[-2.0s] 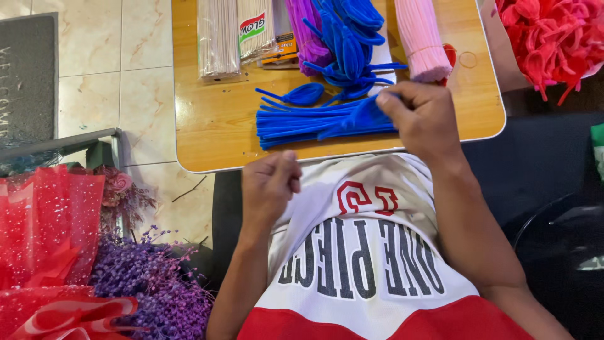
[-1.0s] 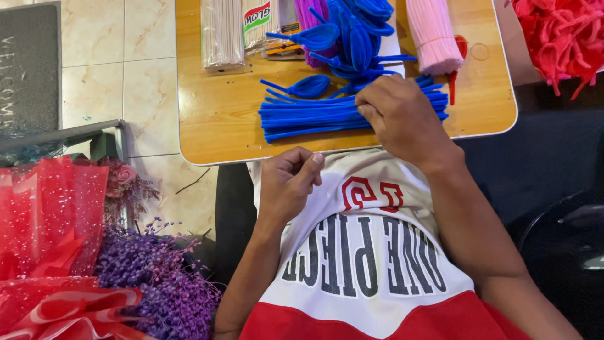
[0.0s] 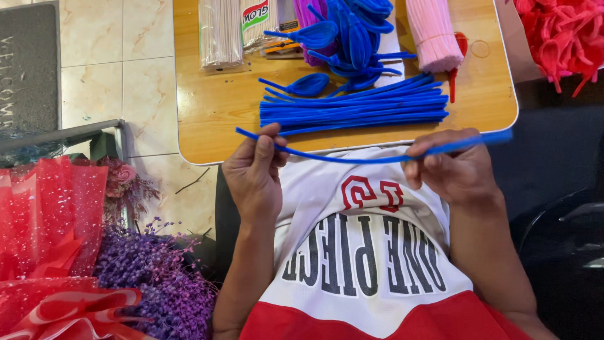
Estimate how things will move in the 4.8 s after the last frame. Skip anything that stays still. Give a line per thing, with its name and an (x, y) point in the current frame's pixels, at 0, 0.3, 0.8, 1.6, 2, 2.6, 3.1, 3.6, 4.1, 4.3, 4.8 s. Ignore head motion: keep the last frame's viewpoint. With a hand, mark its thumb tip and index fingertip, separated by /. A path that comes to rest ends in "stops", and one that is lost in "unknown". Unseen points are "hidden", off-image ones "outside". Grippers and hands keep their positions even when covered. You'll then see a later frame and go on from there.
blue pipe cleaner: (373, 161) (358, 189) (346, 186) (332, 159) (323, 155) (313, 154) (317, 142) (349, 169) (340, 160) (338, 163) (333, 165)
left hand: (266, 138)/(274, 125) (322, 146)/(319, 134) (340, 152)/(338, 143) (306, 135)/(312, 132) (297, 132)/(302, 128) (296, 136)/(302, 133) (330, 146)/(327, 137) (354, 186)/(346, 193) (339, 164)/(340, 165) (331, 154)/(336, 159) (326, 144)/(331, 145)
right hand: (429, 164)/(411, 152) (383, 151)/(384, 132) (344, 177)/(341, 163) (359, 160)/(329, 179) (361, 163)/(335, 178) (360, 179)/(342, 176) (359, 175)/(344, 166) (344, 155)/(345, 156) (355, 152)/(354, 151) (345, 161)/(343, 162) (329, 161)/(323, 169)

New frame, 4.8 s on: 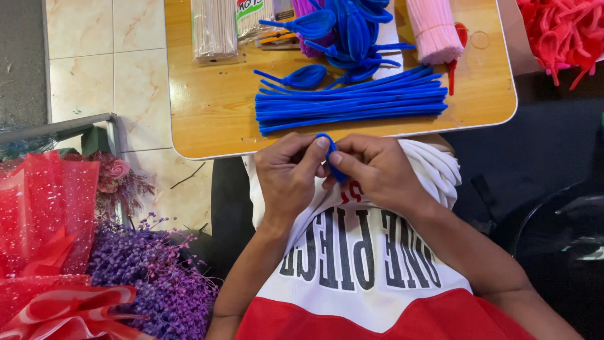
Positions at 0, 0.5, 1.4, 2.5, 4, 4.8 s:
blue pipe cleaner: (330, 159) (330, 155) (321, 153) (302, 144) (303, 169) (310, 172)
blue pipe cleaner: hidden hidden hidden hidden (339, 167) (327, 149)
left hand: (323, 138)/(328, 139) (317, 137)/(328, 136) (313, 130)/(317, 148) (288, 126)/(302, 123) (311, 130)/(316, 130) (317, 134)/(322, 134)
right hand: (326, 156)/(320, 163) (335, 161)/(331, 173) (327, 165)/(333, 186) (364, 99)/(365, 96) (360, 139)/(359, 132) (351, 149)/(332, 148)

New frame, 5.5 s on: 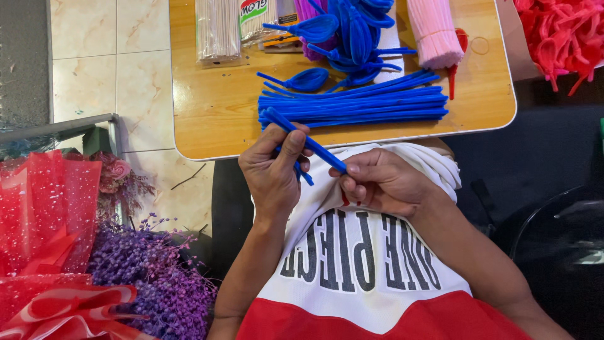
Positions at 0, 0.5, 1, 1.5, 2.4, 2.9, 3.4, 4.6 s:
blue pipe cleaner: (299, 169) (297, 154) (328, 173) (326, 170) (299, 155) (303, 155) (304, 154) (336, 160)
blue pipe cleaner: (309, 143) (311, 132) (350, 165) (349, 157) (333, 163) (335, 159) (337, 164) (348, 164)
left hand: (299, 129)/(305, 130) (327, 141)/(325, 135) (358, 174)/(348, 182) (355, 170)/(350, 175) (324, 142)/(327, 143) (324, 143)/(332, 136) (329, 142)/(332, 141) (328, 149)/(332, 133)
right hand: (352, 171)/(337, 175) (348, 171)/(338, 168) (339, 151)/(341, 152) (349, 138)/(352, 144) (331, 163)/(330, 166) (336, 162)/(338, 175) (336, 168)/(336, 180) (347, 167)/(345, 168)

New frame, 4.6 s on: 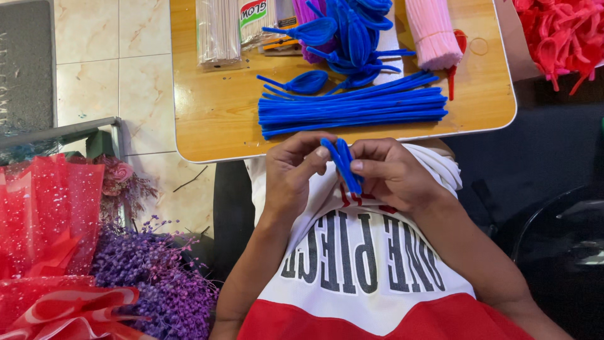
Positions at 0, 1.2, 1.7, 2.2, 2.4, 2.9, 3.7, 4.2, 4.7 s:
blue pipe cleaner: (336, 161) (333, 174) (314, 171) (320, 170) (319, 171) (312, 160) (329, 179) (321, 194) (333, 201)
blue pipe cleaner: (348, 164) (339, 151) (328, 157) (335, 158) (334, 156) (321, 145) (340, 177) (328, 191) (338, 198)
blue pipe cleaner: hidden hidden hidden (347, 96) (351, 88) (334, 173) (325, 145) (337, 164) (353, 162)
left hand: (327, 149)/(331, 134) (333, 148)/(337, 129) (308, 145)/(305, 118) (316, 141)/(316, 128) (314, 140)/(315, 128) (299, 133)/(296, 119) (329, 146)/(333, 133) (332, 148)/(345, 169) (358, 169)/(363, 172)
right hand: (347, 167)/(345, 168) (339, 157)/(344, 150) (356, 108)/(354, 102) (361, 95)/(359, 95) (359, 88)/(361, 89) (351, 177)/(350, 173) (346, 154)/(343, 159) (374, 131)/(358, 140) (374, 128)/(357, 143)

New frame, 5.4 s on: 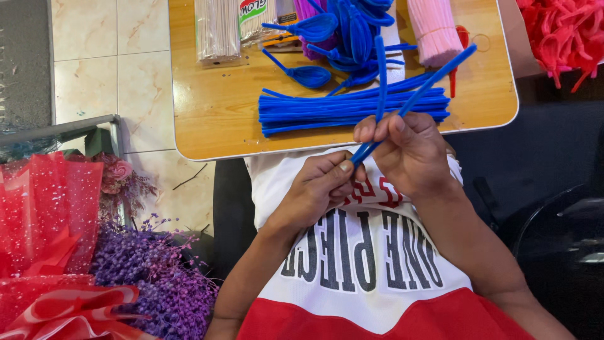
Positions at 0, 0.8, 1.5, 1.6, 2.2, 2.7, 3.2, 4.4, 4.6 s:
blue pipe cleaner: hidden hidden hidden hidden (328, 175) (327, 193) (327, 184) (331, 179) (331, 177)
blue pipe cleaner: hidden hidden hidden hidden hidden (334, 193) hidden (345, 175) (346, 170)
blue pipe cleaner: (363, 153) (373, 150) (364, 168) (364, 170) (364, 158) (366, 161) (363, 159) (327, 136) (324, 135)
left hand: (352, 158)/(360, 178) (361, 158)/(368, 179) (347, 169)/(349, 185) (346, 171)/(347, 189) (356, 168)/(360, 176) (343, 169)/(362, 192) (358, 174)/(355, 181) (340, 152)/(336, 154) (336, 148)/(333, 150)
right hand: (396, 118)/(379, 136) (415, 113)/(396, 131) (353, 176)/(349, 167) (354, 177)/(350, 174) (353, 166)/(353, 166) (356, 166)/(355, 171) (355, 171)/(356, 172) (357, 143)/(352, 145) (346, 154)/(344, 164)

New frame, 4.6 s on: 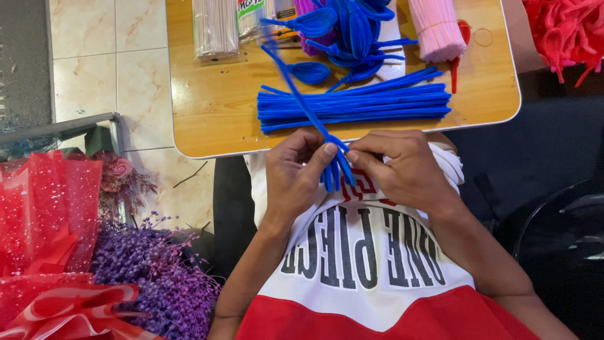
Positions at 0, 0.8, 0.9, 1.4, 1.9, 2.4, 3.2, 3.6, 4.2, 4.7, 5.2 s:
blue pipe cleaner: (330, 174) (338, 178) (338, 186) (333, 183) (336, 182) (338, 175) (328, 176) (331, 177) (336, 172) (342, 155) (338, 156)
blue pipe cleaner: (345, 167) (347, 173) (346, 154) (349, 169) (352, 169) (348, 156) (351, 165) (349, 161) (353, 158) (350, 152) (346, 154)
blue pipe cleaner: (323, 131) (315, 140) (316, 145) (319, 135) (316, 138) (319, 130) (320, 149) (317, 143) (323, 129) (326, 120) (310, 134)
left hand: (335, 145)/(332, 147) (338, 151)/(333, 160) (340, 160)/(331, 169) (341, 152)/(335, 166) (343, 150)/(339, 161) (343, 151)/(334, 144) (337, 167)/(339, 160) (336, 163)/(336, 158) (346, 152)/(339, 150) (341, 138)/(334, 142) (341, 137)/(333, 151)
right hand: (346, 151)/(344, 161) (344, 155)/(345, 164) (351, 149)/(352, 161) (346, 163)/(348, 174) (348, 166)/(350, 172) (343, 163)/(343, 165) (354, 172)/(365, 186) (346, 169)/(357, 188) (340, 161)/(350, 176) (338, 167)/(343, 182) (338, 164)/(356, 189)

